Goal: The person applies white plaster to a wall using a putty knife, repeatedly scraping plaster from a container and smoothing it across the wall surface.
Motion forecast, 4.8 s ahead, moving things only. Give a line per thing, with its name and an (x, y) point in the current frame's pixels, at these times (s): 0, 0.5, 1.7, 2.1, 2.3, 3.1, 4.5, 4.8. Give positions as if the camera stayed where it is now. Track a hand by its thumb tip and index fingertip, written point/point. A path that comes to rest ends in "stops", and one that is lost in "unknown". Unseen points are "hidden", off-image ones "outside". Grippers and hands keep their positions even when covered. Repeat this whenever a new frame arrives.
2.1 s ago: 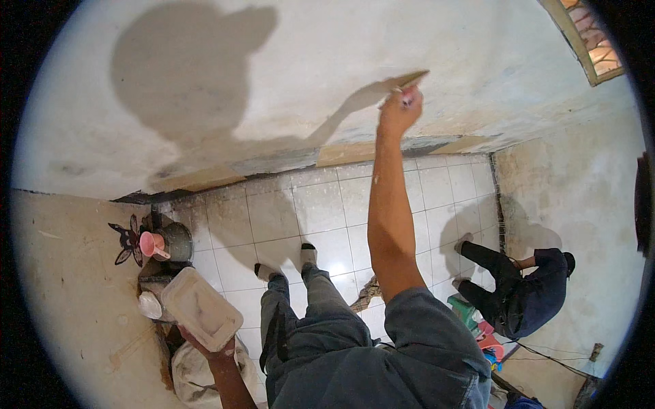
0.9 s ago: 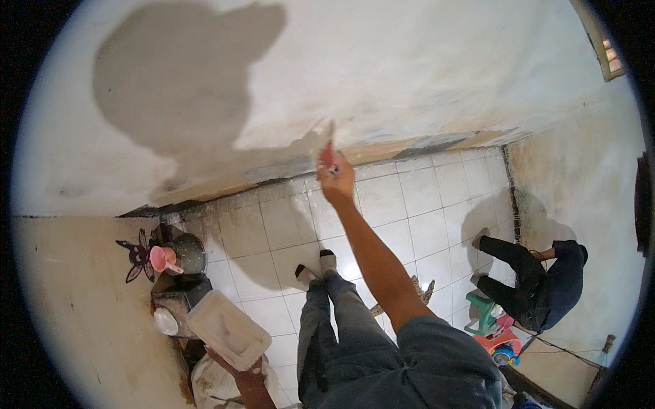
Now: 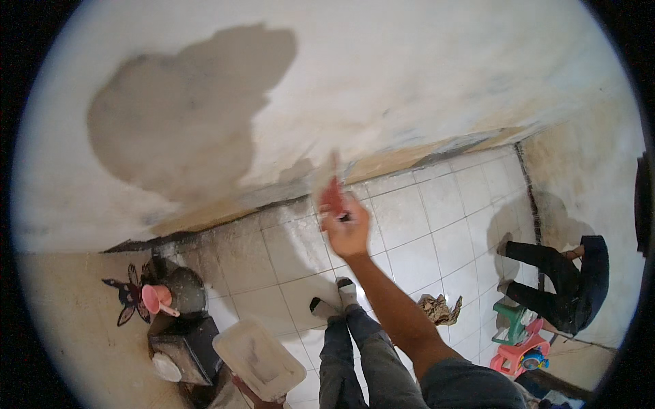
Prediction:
red plastic putty knife: (333, 189) (338, 169) (310, 147) (413, 126) (290, 138) (305, 176) (456, 115) (409, 127)
rectangular plastic plaster container: (260, 360) (264, 347) (269, 347) (266, 355) (265, 355) (262, 350) (270, 352) (269, 351)
left hand: (228, 365)/(247, 346) (233, 351)/(255, 334) (232, 356)/(256, 335) (233, 361)/(256, 339) (231, 364)/(253, 341) (227, 353)/(252, 332) (239, 351)/(262, 333) (237, 356)/(259, 337)
right hand: (327, 209)/(325, 203) (346, 177)/(347, 168) (307, 177)/(302, 166) (397, 127)/(399, 132) (276, 165)/(276, 156) (312, 200)/(307, 181) (449, 111)/(450, 112) (399, 145)/(405, 147)

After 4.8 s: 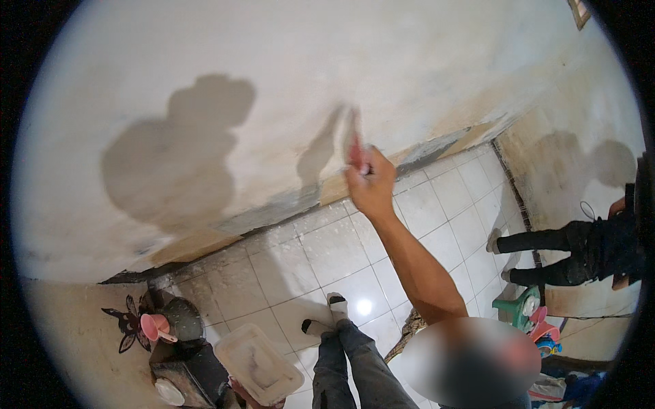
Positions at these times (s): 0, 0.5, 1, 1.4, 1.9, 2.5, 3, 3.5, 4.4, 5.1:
red plastic putty knife: (355, 143) (261, 175) (327, 133) (382, 159) (267, 214) (344, 128) (382, 97) (365, 87) (337, 131) (350, 159)
rectangular plastic plaster container: (259, 364) (258, 366) (257, 368) (254, 370) (257, 366) (267, 367) (282, 367) (289, 375) stops
left hand: (228, 368)/(249, 351) (229, 369)/(249, 352) (229, 370)/(248, 353) (229, 372)/(247, 356) (230, 374)/(246, 357) (236, 378)/(255, 361) (252, 380)/(272, 359) (259, 388)/(278, 366) (265, 385)/(283, 364) (263, 385)/(282, 365)
right hand: (348, 161)/(353, 162) (268, 191)/(268, 176) (320, 159)/(322, 154) (381, 156)/(385, 148) (271, 236)/(267, 219) (336, 150)/(342, 149) (378, 126)/(384, 133) (363, 112)/(349, 92) (339, 157)/(326, 135) (355, 175)/(353, 161)

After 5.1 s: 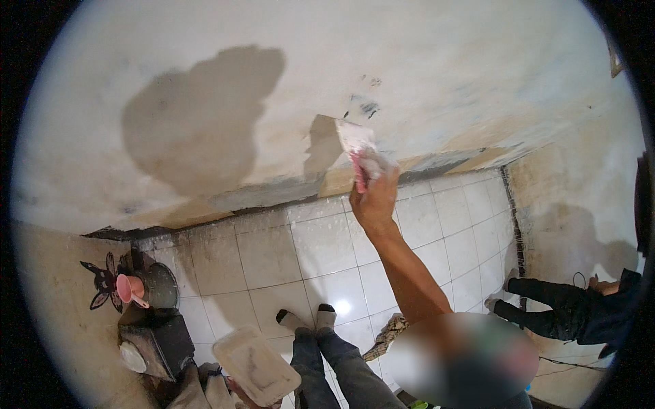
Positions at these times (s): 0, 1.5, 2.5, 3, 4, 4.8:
red plastic putty knife: (359, 151) (302, 231) (293, 253) (391, 174) (411, 164) (255, 143)
rectangular plastic plaster container: (257, 367) (222, 256) (263, 258) (261, 264) (256, 323) (239, 340)
left hand: (225, 370)/(248, 353) (189, 267)/(217, 245) (253, 262)/(267, 254) (232, 271)/(252, 252) (230, 330)/(247, 311) (218, 356)/(224, 331)
right hand: (361, 169)/(362, 155) (308, 241)/(321, 226) (306, 251)/(308, 245) (391, 181)/(390, 173) (413, 169)/(413, 161) (247, 167)/(266, 150)

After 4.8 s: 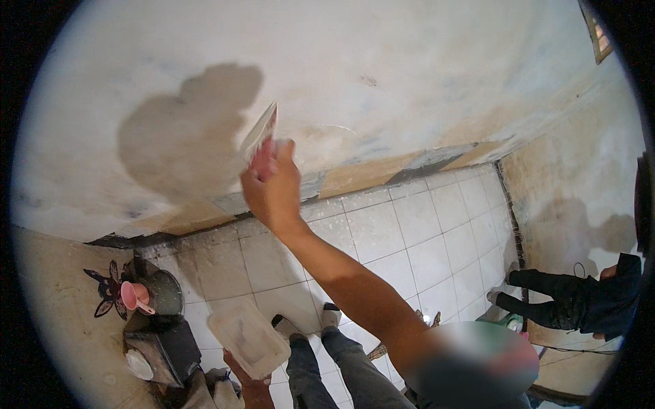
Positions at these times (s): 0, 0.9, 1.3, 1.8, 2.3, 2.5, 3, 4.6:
red plastic putty knife: (263, 143) (272, 106) (366, 162) (377, 98) (457, 116) (342, 204) (366, 221) (338, 252)
rectangular plastic plaster container: (249, 337) (244, 339) (247, 341) (247, 340) (257, 333) (268, 308) (287, 244) (278, 249)
left hand: (229, 353)/(233, 329) (236, 355)/(230, 332) (220, 351)/(235, 331) (221, 351)/(236, 330) (229, 342)/(246, 322) (240, 317)/(260, 298) (252, 255)/(275, 236) (243, 259)/(265, 234)
right hand: (256, 165)/(274, 149) (266, 129)/(278, 111) (360, 170)/(368, 151) (379, 85)/(377, 87) (465, 118)/(457, 104) (366, 214)/(362, 194) (359, 245)/(373, 228) (358, 267)/(357, 259)

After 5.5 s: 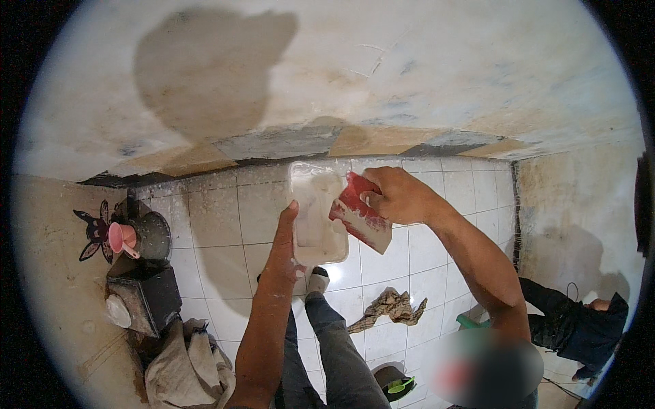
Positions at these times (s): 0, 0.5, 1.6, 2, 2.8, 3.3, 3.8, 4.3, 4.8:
red plastic putty knife: (363, 211) (391, 210) (370, 128) (406, 130) (343, 123) (395, 111) (361, 77) (406, 76) (371, 122)
rectangular plastic plaster container: (318, 213) (339, 188) (268, 243) (264, 247) (259, 259) (252, 266) (247, 265) (249, 269) (239, 276)
left hand: (292, 203)/(322, 199) (316, 185)/(341, 177) (233, 264)/(263, 221) (229, 265)/(258, 226) (220, 278)/(246, 243) (218, 284)/(243, 250) (215, 286)/(239, 249) (216, 287)/(238, 254) (208, 298)/(232, 259)
right hand: (368, 196)/(370, 191) (400, 198)/(386, 195) (370, 139)/(382, 128) (400, 131)/(405, 127) (332, 136)/(345, 129) (390, 109)/(394, 104) (346, 92)/(355, 91) (391, 73)/(406, 73) (366, 148)/(361, 135)

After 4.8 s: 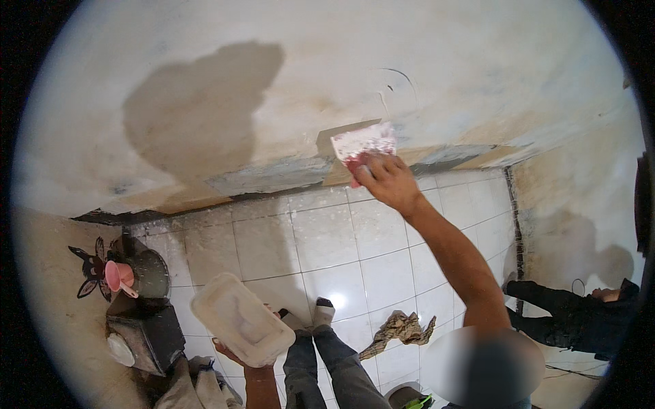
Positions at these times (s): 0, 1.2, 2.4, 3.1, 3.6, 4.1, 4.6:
red plastic putty knife: (365, 150) (423, 87) (352, 85) (405, 92) (433, 93) (379, 151) (313, 113)
rectangular plastic plaster container: (243, 319) (299, 314) (271, 319) (272, 318) (280, 320) (281, 319) (263, 320)
left hand: (213, 343)/(234, 302) (277, 338)/(288, 299) (249, 339)/(262, 304) (248, 340)/(267, 304) (254, 340)/(270, 307) (256, 337)/(273, 305) (227, 342)/(247, 304)
right hand: (362, 177)/(356, 165) (429, 110)/(429, 109) (350, 111)/(340, 103) (393, 113)/(394, 105) (418, 108)/(426, 107) (374, 170)/(376, 164) (291, 129)/(296, 121)

